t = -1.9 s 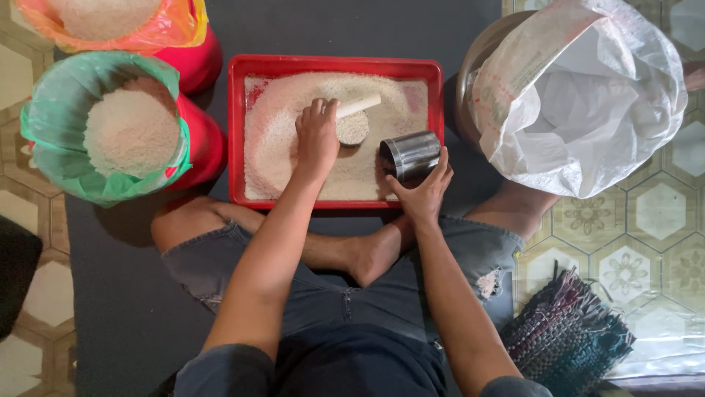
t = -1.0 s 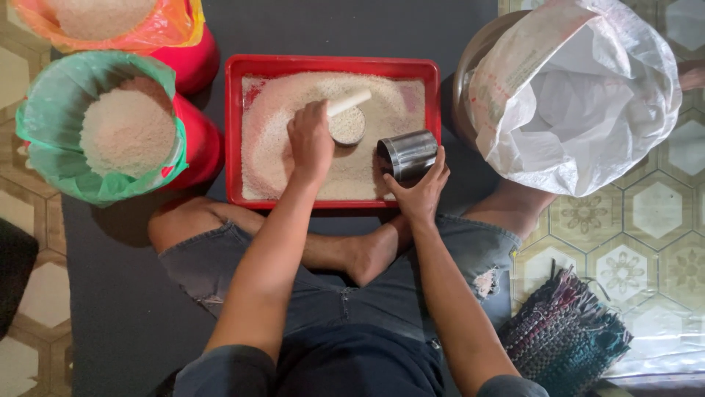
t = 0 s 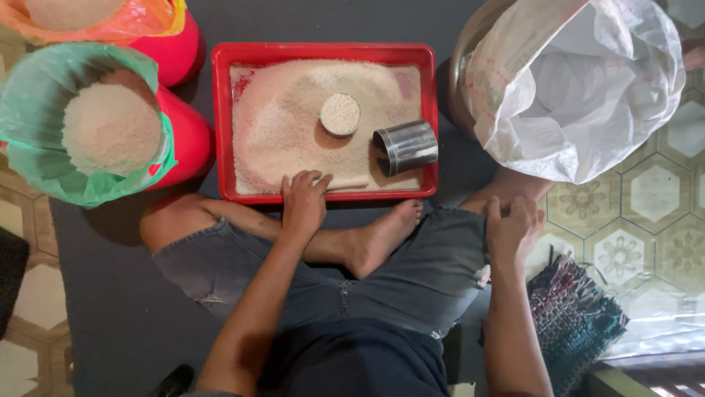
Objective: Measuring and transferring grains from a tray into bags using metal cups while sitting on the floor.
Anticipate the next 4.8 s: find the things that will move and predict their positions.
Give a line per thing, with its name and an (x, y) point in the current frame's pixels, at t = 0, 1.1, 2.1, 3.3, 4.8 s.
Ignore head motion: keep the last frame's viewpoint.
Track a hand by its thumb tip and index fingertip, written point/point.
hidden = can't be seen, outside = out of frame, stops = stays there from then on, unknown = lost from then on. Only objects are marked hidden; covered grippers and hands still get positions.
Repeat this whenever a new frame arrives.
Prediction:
small shiny steel cup: (339, 116) (339, 116) (336, 118) (76, 91) (55, 105)
pale leveling stick: (336, 182) (317, 191) (318, 185) stops
left hand: (323, 191)/(332, 178) (317, 190)/(323, 179) (355, 134)/(319, 95) (32, 85)/(4, 85) (0, 104)/(11, 88)
right hand: (493, 201)/(503, 211) (493, 215)/(501, 228) (375, 172)/(414, 139) stops

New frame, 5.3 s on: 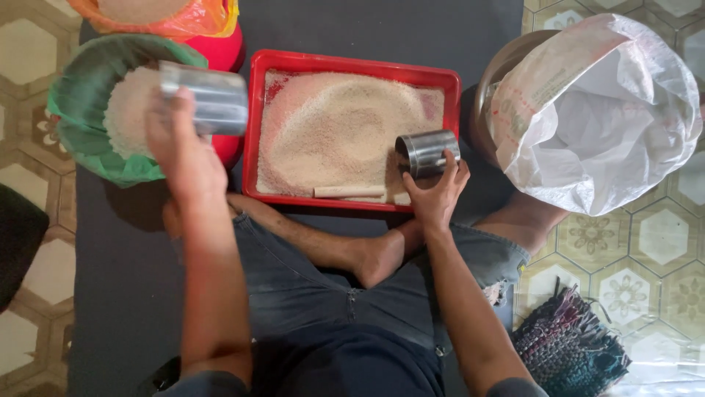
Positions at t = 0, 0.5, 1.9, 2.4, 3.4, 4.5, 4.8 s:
small shiny steel cup: (205, 99) (317, 153) (333, 150) (356, 149) (382, 138) (376, 141) (376, 141)
large dark metal cup: (427, 152) (432, 105) (396, 145) (409, 150) (437, 119) (420, 108) (418, 106)
pale leveling stick: (349, 192) (349, 192) (349, 192) (349, 192) (349, 192) (367, 189) (363, 192)
left hand: (182, 87)/(164, 86) (317, 143)/(289, 145) (352, 170)/(310, 138) (366, 165)/(342, 145) (374, 176)/(379, 151) (367, 198)/(359, 187) (363, 200)/(358, 188)
right hand: (403, 175)/(444, 149) (408, 131)/(463, 97) (373, 176)/(426, 140) (397, 168)/(438, 144) (409, 151)/(474, 116) (397, 149)/(462, 96) (398, 149)/(462, 94)

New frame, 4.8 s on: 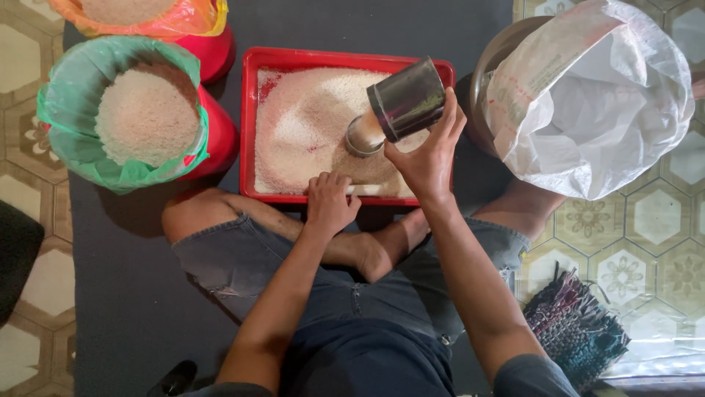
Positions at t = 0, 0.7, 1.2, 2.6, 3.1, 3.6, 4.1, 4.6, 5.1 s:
small shiny steel cup: (365, 136) (365, 136) (365, 136) (365, 136) (334, 113) (136, 87) (122, 92) stops
large dark metal cup: (408, 99) (421, 107) (434, 152) (431, 152) (424, 154) stops
pale leveling stick: (355, 190) (362, 174) (373, 96) (367, 182) stops
left hand: (354, 196)/(349, 183) (354, 181)/(355, 169) (358, 113)/(354, 97) (383, 155)/(349, 116) (360, 126)/(314, 91) (118, 82)/(52, 63) (68, 89)/(90, 70) (62, 88)/(84, 72) (59, 89)/(82, 75)
right hand: (388, 144)/(452, 87) (400, 152)/(463, 104) (407, 183)/(469, 154) (410, 173)/(468, 155) (399, 176)/(458, 154) (400, 174)/(453, 152) stops

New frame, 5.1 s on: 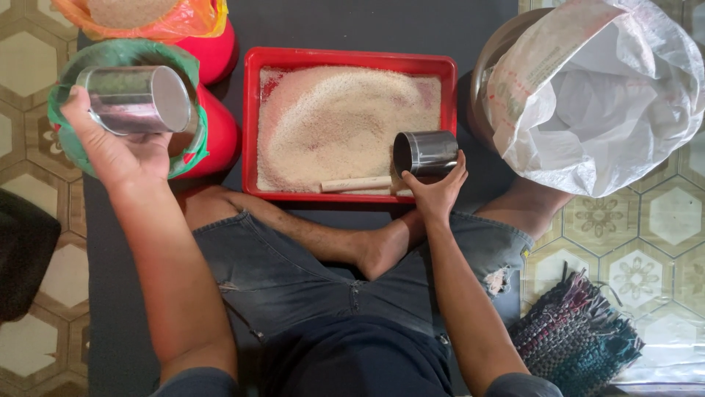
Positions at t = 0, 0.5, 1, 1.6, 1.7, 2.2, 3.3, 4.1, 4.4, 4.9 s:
small shiny steel cup: (134, 99) (138, 102) (143, 107) (291, 155) (297, 158) (316, 152) (316, 145) (354, 133) (385, 130) (382, 126)
large dark metal cup: (425, 154) (425, 155) (425, 155) (428, 156) (431, 148) (428, 94) (409, 133) (430, 130) (443, 115) (435, 112)
left hand: (77, 97)/(101, 83) (82, 99)/(105, 84) (103, 103)/(111, 85) (279, 133)/(264, 136) (288, 138)/(270, 145) (338, 172)/(295, 139) (334, 162)/(293, 131) (361, 149)/(359, 142) (389, 154)/(393, 152) (369, 143)/(367, 122)
right hand: (406, 174)/(460, 152) (406, 175)/(460, 153) (406, 176)/(460, 153) (404, 180)/(462, 155) (405, 173)/(464, 147) (401, 121)/(458, 85) (383, 156)/(439, 124) (425, 148)/(450, 137) (422, 139)/(483, 122) (410, 148)/(475, 108)

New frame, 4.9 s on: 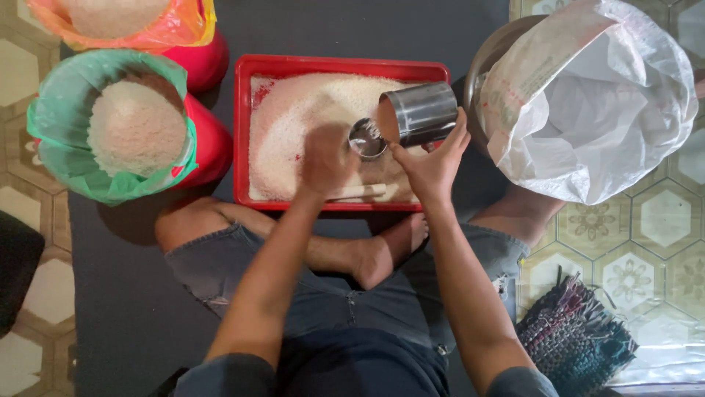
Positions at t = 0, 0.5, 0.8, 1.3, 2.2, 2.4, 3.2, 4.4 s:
large dark metal cup: (419, 115) (406, 107) (397, 107) (397, 107) (430, 142) (422, 162) (380, 165) (406, 109)
pale leveling stick: (352, 192) (352, 192) (352, 192) (352, 192) (355, 190) (356, 192) (298, 150) (318, 129)
left hand: (353, 146)/(350, 125) (336, 125)/(324, 100) (340, 155)/(330, 132) (357, 189)/(351, 171) (356, 190)/(351, 172) (350, 197)/(351, 184) (337, 175)/(317, 164) (311, 158)/(304, 140)
right hand: (395, 151)/(459, 111) (383, 151)/(445, 97) (377, 151)/(438, 93) (381, 151)/(439, 93) (403, 178)/(465, 135) (400, 191)/(455, 150) (355, 196)/(408, 158) (389, 152)/(444, 111)

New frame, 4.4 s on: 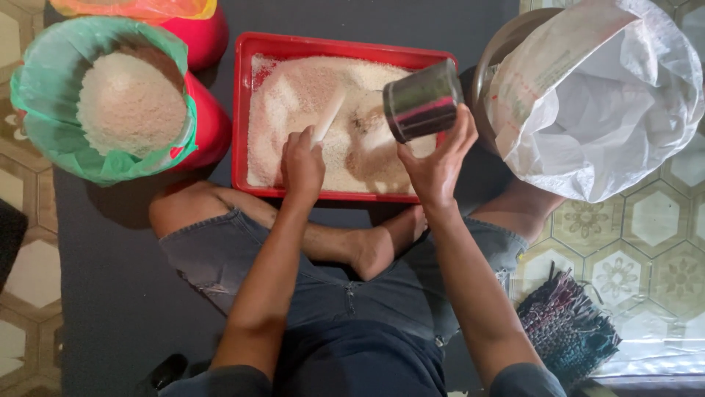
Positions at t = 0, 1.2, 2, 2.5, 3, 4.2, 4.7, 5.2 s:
small shiny steel cup: (372, 125) (372, 125) (372, 125) (372, 125) (372, 125) (125, 78) (97, 93) (87, 73)
large dark metal cup: (423, 101) (445, 144) (425, 154) (425, 157) (424, 155) (419, 153) stops
pale leveling stick: (327, 118) (378, 113) (383, 122) (357, 182) (352, 178) stops
left hand: (320, 147)/(313, 128) (352, 123)/(360, 107) (352, 129)/(364, 115) (333, 190)/(345, 176) (359, 156)/(357, 126) (114, 72)/(29, 46) (42, 91)/(58, 67) (15, 70)/(54, 53)
right hand: (401, 145)/(462, 106) (422, 166)/(483, 156) (403, 173)/(456, 144) (397, 173)/(453, 147) (398, 173)/(452, 147) (397, 173)/(448, 146) stops

